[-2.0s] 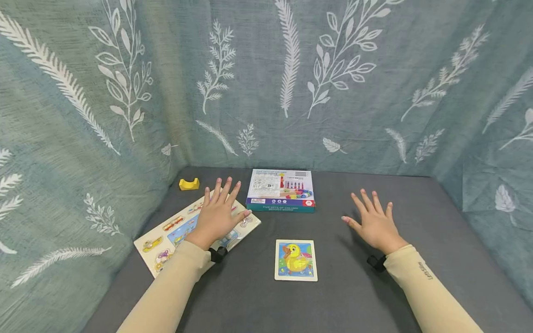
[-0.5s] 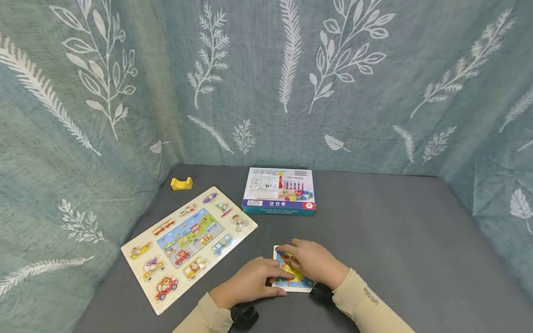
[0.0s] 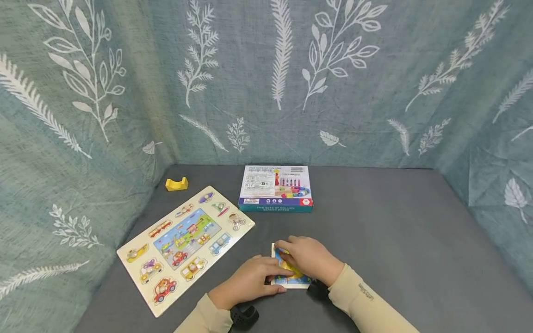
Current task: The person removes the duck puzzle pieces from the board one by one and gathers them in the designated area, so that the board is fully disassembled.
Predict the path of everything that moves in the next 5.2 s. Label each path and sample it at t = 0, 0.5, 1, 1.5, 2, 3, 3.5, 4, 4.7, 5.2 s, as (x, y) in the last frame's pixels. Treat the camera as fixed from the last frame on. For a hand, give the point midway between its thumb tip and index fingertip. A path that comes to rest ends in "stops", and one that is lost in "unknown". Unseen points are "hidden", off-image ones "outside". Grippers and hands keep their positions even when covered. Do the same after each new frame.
blue corner puzzle piece with orange beak: (280, 251) (281, 249) (283, 251) (327, 218) (331, 217) stops
yellow and blue duck head puzzle piece: (292, 252) (292, 252) (292, 252) (292, 252) (292, 252) (290, 251) (306, 229) (352, 215) stops
right hand: (268, 249) (268, 247) (272, 245) (312, 213) (319, 213) (273, 252) (292, 229) (331, 214) (327, 212) (283, 252)

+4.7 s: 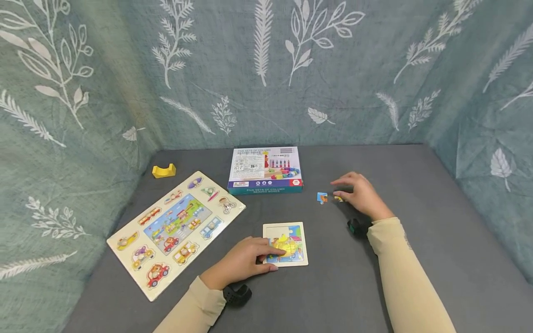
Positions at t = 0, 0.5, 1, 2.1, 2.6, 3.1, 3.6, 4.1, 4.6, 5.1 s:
blue and green corner puzzle piece with pink tip: (295, 231) (295, 231) (296, 232) (353, 186) (364, 192) stops
blue, green and orange duck chest puzzle piece: (274, 241) (274, 241) (274, 241) (274, 241) (274, 241) (274, 241) (274, 241) (270, 242) (278, 229) (321, 216)
right hand: (318, 192) (274, 234) (276, 231) (332, 188) (344, 192) (339, 185) (259, 240) (259, 241) (270, 226) (308, 215)

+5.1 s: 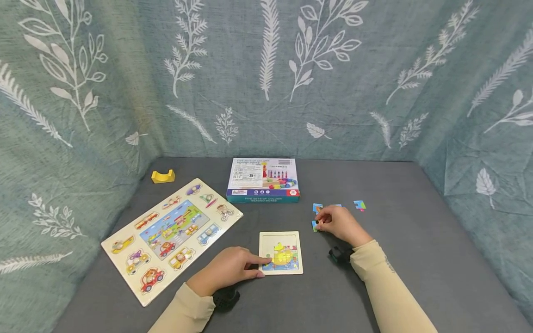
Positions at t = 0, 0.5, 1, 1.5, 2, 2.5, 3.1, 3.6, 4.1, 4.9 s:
yellow cross-shaped puzzle piece: (281, 251) (281, 251) (279, 251) (279, 247) (281, 244) (332, 214) (340, 226) stops
left hand: (257, 265) (257, 265) (257, 265) (257, 264) (258, 265) (266, 267) stops
right hand: (304, 224) (298, 225) (265, 250) (264, 248) (268, 239) (318, 214) (326, 222) (278, 251) (278, 249) (278, 246)

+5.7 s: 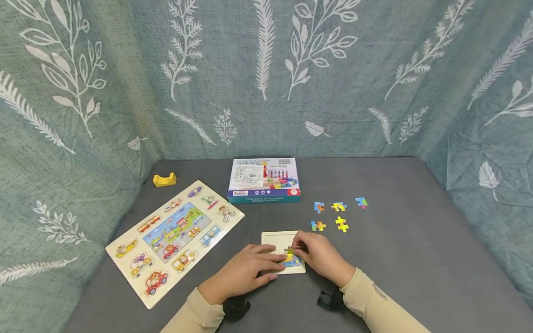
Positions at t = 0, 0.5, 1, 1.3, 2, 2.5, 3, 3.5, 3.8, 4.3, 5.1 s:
pink and yellow duck tail puzzle piece: (292, 250) (291, 249) (291, 247) (294, 247) (331, 218) (364, 224) stops
blue and green corner puzzle piece: (270, 265) (270, 265) (270, 265) (270, 265) (270, 265) (270, 265) (270, 265) (270, 265) (267, 265) (269, 261) (322, 250)
left hand: (270, 268) (272, 269) (273, 268) (277, 267) (277, 268) (273, 264) (254, 240) (248, 239) stops
right hand: (282, 248) (278, 246) (279, 244) (279, 244) (315, 217) (349, 220) (350, 217) (266, 249) (257, 258) (259, 251) (309, 245)

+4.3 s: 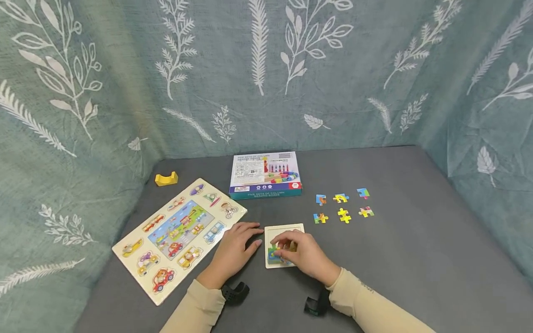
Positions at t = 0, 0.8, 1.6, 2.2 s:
blue and green corner puzzle piece: (274, 254) (327, 241) stops
yellow and blue duck belly puzzle piece: (290, 257) (290, 257) (287, 263) (314, 235)
right hand: (264, 245) (314, 237) (278, 262) (302, 238)

